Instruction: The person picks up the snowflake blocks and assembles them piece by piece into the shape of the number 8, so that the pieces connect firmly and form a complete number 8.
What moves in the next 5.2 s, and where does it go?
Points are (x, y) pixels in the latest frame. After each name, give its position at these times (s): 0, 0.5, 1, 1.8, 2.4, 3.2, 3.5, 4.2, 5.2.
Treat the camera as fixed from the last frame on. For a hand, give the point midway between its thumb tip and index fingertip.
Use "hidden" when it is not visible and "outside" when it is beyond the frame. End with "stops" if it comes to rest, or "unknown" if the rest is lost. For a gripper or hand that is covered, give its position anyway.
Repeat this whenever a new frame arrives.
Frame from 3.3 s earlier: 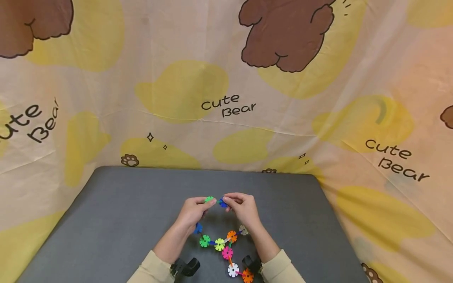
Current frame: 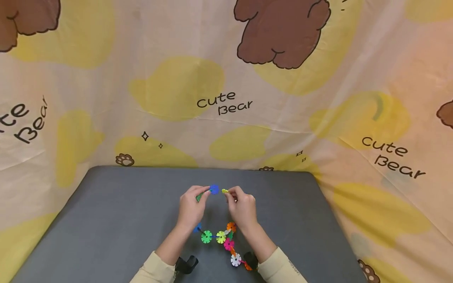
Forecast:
multicolored snowflake block assembly: (226, 235) (225, 236) (226, 237) (230, 240) (227, 240) (230, 238) (229, 239) (223, 241) (224, 244)
yellow snowflake block: (226, 192) (224, 198) (223, 198) (220, 197) (221, 198) (221, 196) (222, 200) (215, 208) (214, 210)
left hand: (207, 190) (211, 193) (211, 193) (209, 194) (209, 195) (209, 194) (209, 196) (211, 203) (211, 210)
right hand: (223, 194) (222, 200) (221, 201) (219, 199) (218, 201) (220, 199) (222, 202) (240, 193) (245, 201)

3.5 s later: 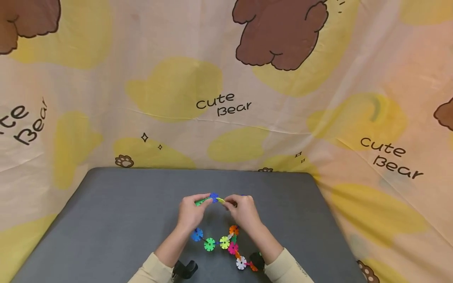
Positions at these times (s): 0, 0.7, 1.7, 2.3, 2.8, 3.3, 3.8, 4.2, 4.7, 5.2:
yellow snowflake block: (221, 200) (215, 209) (213, 211) (214, 208) (214, 210) (214, 210) (211, 213) stops
blue snowflake block: hidden (243, 199) (247, 201) (222, 214) (221, 213) (219, 211) (216, 213) stops
white snowflake block: hidden (235, 198) (235, 198) (235, 198) (235, 198) (235, 198) (235, 198) (235, 199) (234, 196) (224, 213)
left hand: (208, 197) (210, 204) (210, 211) (211, 210) (212, 211) (210, 211) (208, 214) (210, 217) (213, 221) (214, 217)
right hand: (222, 203) (239, 194) (244, 202) (221, 212) (217, 210) (222, 203) (246, 217) (233, 198) (230, 198) (222, 216)

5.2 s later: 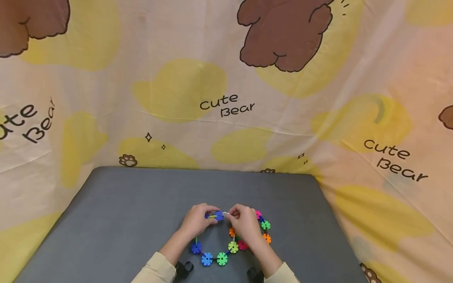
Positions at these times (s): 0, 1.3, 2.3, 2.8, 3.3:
multicolored snowflake block assembly: (232, 240) (231, 239) (227, 230) stops
white snowflake block: (226, 213) (222, 222) (221, 223) (221, 221) (221, 218)
right hand: (224, 216) (229, 234) (225, 225) (224, 223) (222, 221)

